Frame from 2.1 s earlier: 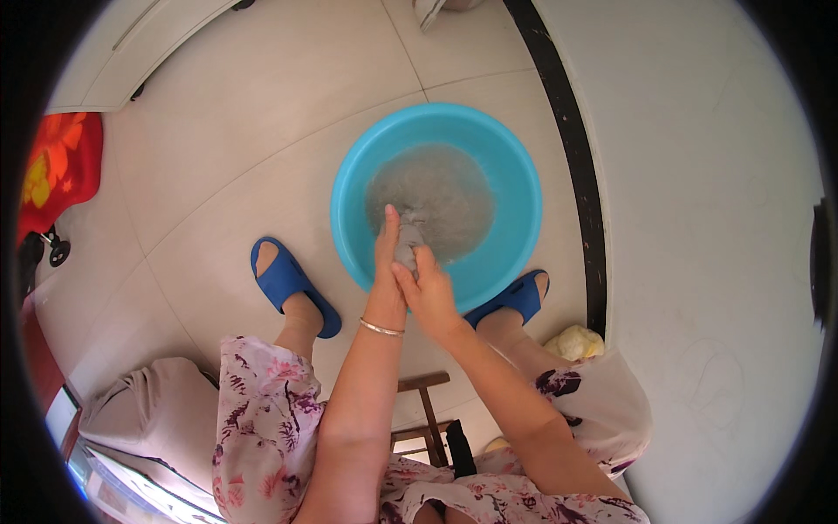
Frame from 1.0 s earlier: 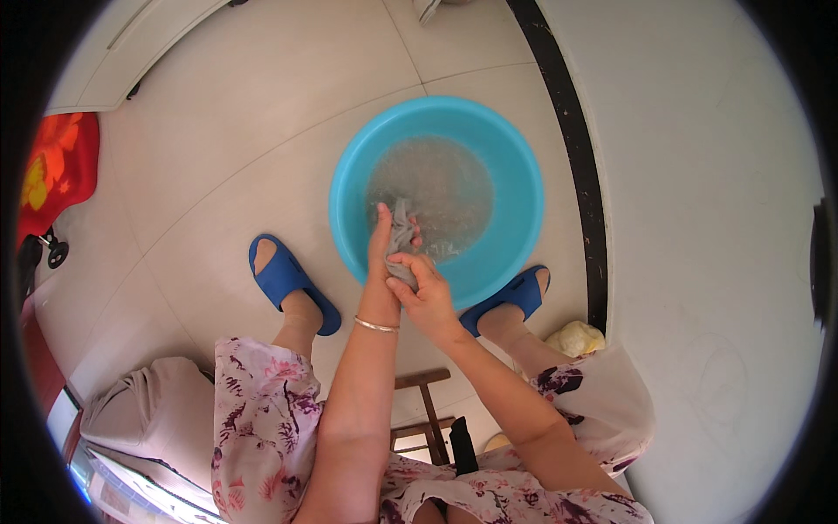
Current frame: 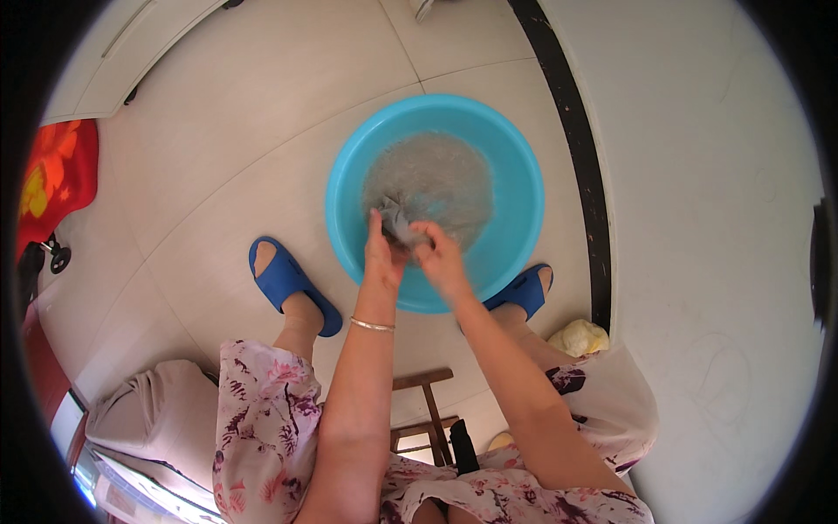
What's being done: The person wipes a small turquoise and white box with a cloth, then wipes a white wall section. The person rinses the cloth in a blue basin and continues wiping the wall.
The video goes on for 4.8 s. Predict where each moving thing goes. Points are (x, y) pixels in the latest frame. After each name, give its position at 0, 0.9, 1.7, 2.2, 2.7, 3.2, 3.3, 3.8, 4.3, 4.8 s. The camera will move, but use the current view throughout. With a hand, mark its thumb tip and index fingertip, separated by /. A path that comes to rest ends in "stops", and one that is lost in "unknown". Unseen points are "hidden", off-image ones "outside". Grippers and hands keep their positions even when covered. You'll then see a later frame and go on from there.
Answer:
gray cleaning cloth: (399, 225) (433, 209) (403, 226) (421, 208) (412, 222) (443, 226) (436, 219) (429, 229) (477, 233) (519, 355)
left hand: (373, 209)/(398, 212) (385, 225)/(382, 227) (385, 208)/(408, 218) (398, 220)/(391, 228) (393, 218)/(403, 213) (421, 218)/(435, 216) (413, 219)/(428, 217) (396, 206)/(431, 204) (481, 229)/(489, 199) (558, 396)/(562, 334)
right hand: (415, 251)/(412, 226) (471, 199)/(487, 185) (393, 230)/(407, 231) (451, 219)/(458, 207) (438, 229)/(432, 211) (469, 183)/(430, 183) (471, 177)/(435, 177) (433, 220)/(429, 214) (497, 194)/(478, 172) (551, 318)/(522, 292)

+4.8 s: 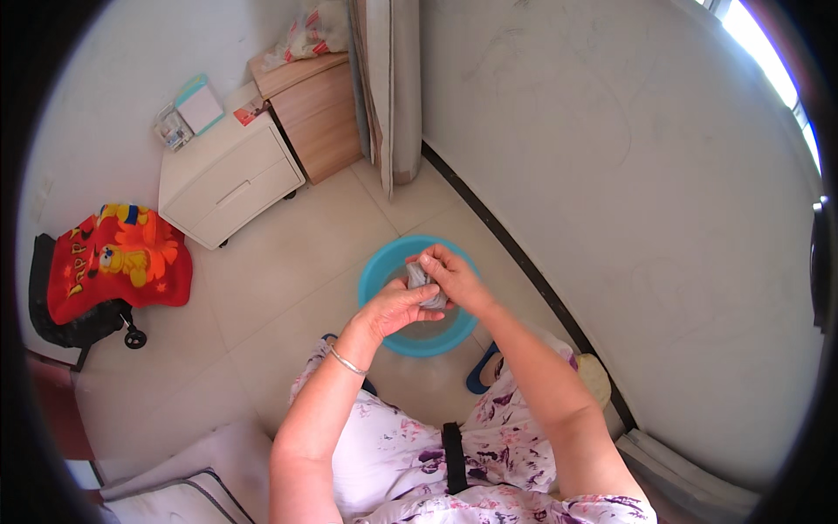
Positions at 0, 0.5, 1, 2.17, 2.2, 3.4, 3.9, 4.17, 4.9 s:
left hand: (437, 285)/(444, 279) (444, 300)/(440, 294) (433, 291)/(431, 287) (447, 301)/(440, 297) (446, 301)/(440, 297) (447, 293)/(446, 288) (450, 283)/(430, 268) (443, 274)/(428, 264) (405, 257)/(414, 249)
right hand: (421, 261)/(421, 267) (405, 271)/(415, 277) (409, 252)/(417, 263) (414, 272)/(424, 275) (413, 271)/(425, 275) (420, 254)/(430, 269) (421, 256)/(428, 250) (433, 251)/(433, 249) (432, 255)/(434, 259)

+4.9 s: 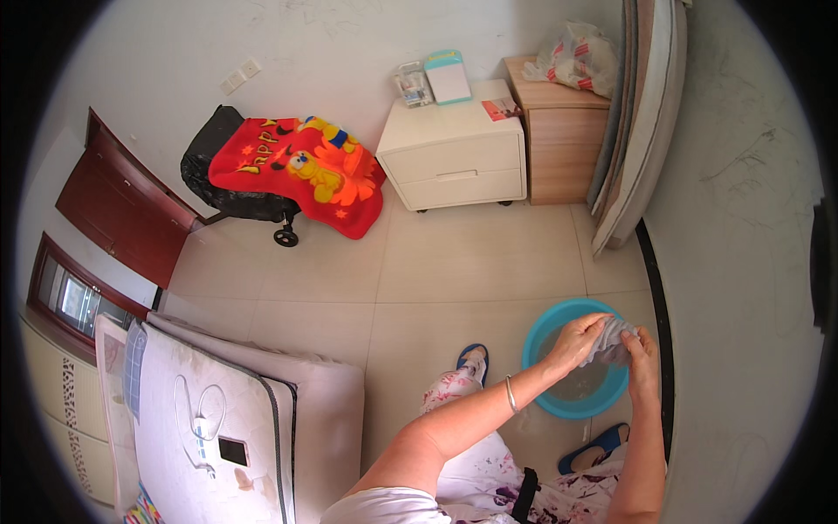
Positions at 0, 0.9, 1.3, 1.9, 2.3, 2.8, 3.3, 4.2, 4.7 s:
gray cleaning cloth: (608, 343) (612, 345) (613, 335) (604, 356) (616, 364) (595, 376) (639, 357) (707, 512) outside
left hand: (603, 321)/(611, 317) (598, 318)/(598, 321) (595, 315)/(594, 321) (604, 323)/(613, 331) (623, 391)/(639, 368) (602, 315)/(591, 286) (618, 397)/(623, 385) (555, 305)/(551, 311) (535, 307)/(531, 312)
right hand: (625, 331)/(623, 335) (633, 334)/(627, 341) (657, 325)/(649, 329) (650, 330)/(649, 331) (586, 362)/(584, 355) (598, 349)/(599, 322) (646, 338)/(634, 324) (709, 497)/(707, 496) outside

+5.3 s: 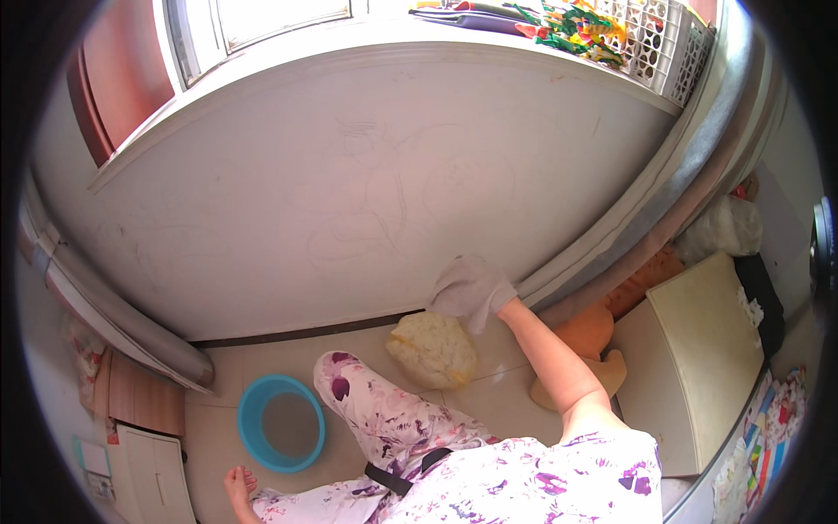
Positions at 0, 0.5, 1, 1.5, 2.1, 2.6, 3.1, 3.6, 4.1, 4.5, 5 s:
gray cleaning cloth: (471, 291) (471, 220) (409, 188) (377, 164) (389, 171) (368, 170) (340, 166) (374, 153) (386, 153) (307, 246) (233, 364)
left hand: (238, 467)/(243, 468) (244, 460)/(250, 463) (244, 465)/(251, 467) (243, 464)/(249, 466) (240, 468)/(246, 470) (240, 469)/(246, 471) (238, 471)/(244, 473) (241, 467)/(247, 469) (245, 465)/(251, 468) (247, 467)/(252, 468) (257, 481)/(257, 482)
right hand: (452, 300)/(453, 295) (459, 194)/(451, 190) (394, 167)/(400, 146) (385, 177)/(385, 167) (391, 177)/(397, 174) (381, 180)/(384, 177) (350, 174)/(351, 162) (387, 129)/(385, 122) (396, 132)/(392, 120) (292, 246)/(293, 245) (235, 375)/(245, 372)

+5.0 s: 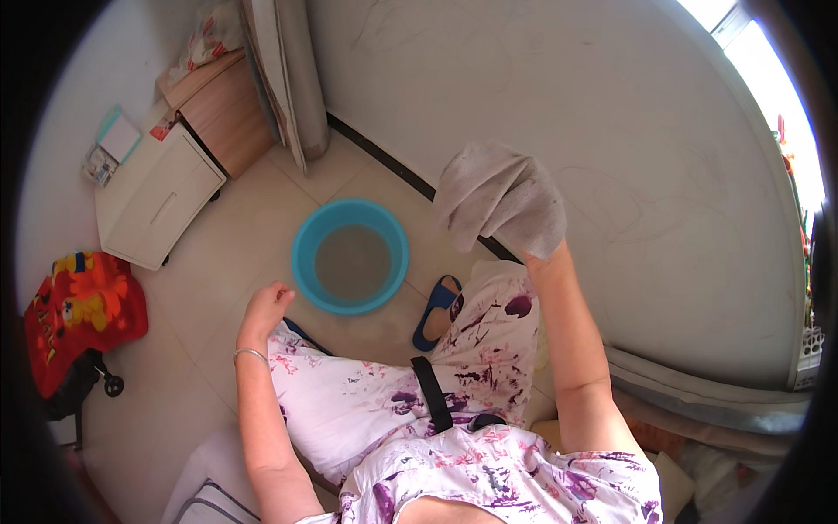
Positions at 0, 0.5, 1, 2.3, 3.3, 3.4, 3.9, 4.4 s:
gray cleaning cloth: (500, 199) (402, 266) (386, 301) (390, 309) (373, 283) (367, 283) (336, 278) (332, 262)
left hand: (292, 293)/(288, 291) (390, 289)/(353, 227) (356, 288)/(360, 283) (377, 296)/(378, 295) (359, 272)/(362, 267) (352, 269)/(356, 263) (315, 265)/(322, 253) (339, 270)/(341, 256)
right hand: (492, 212)/(502, 221) (388, 247)/(378, 251) (401, 279)/(400, 283) (377, 295)/(380, 290) (353, 228)/(349, 238) (346, 221)/(344, 234) (335, 221)/(329, 228) (323, 235)/(327, 243)

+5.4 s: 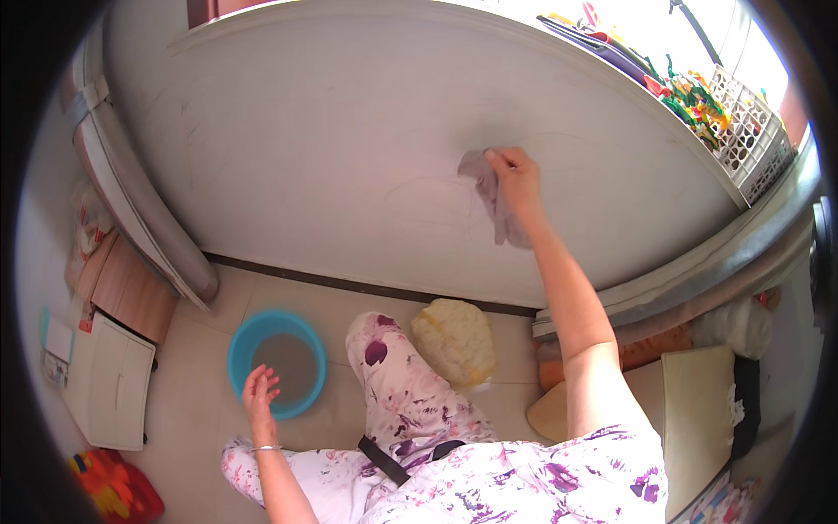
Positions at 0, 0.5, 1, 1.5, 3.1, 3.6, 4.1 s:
gray cleaning cloth: (492, 194) (478, 155) (488, 155) (518, 147) (509, 151) (485, 125) (493, 132)
left hand: (261, 375)/(263, 366) (223, 380)/(225, 373) (235, 376)/(238, 370) (241, 380)/(244, 375) (225, 420)/(221, 413) stops
right hand: (489, 155)/(489, 158) (514, 113)/(515, 112) (548, 129)/(542, 123) (506, 141)/(504, 134) (493, 127)/(499, 121) (470, 106)/(466, 96) (464, 139)/(467, 120)

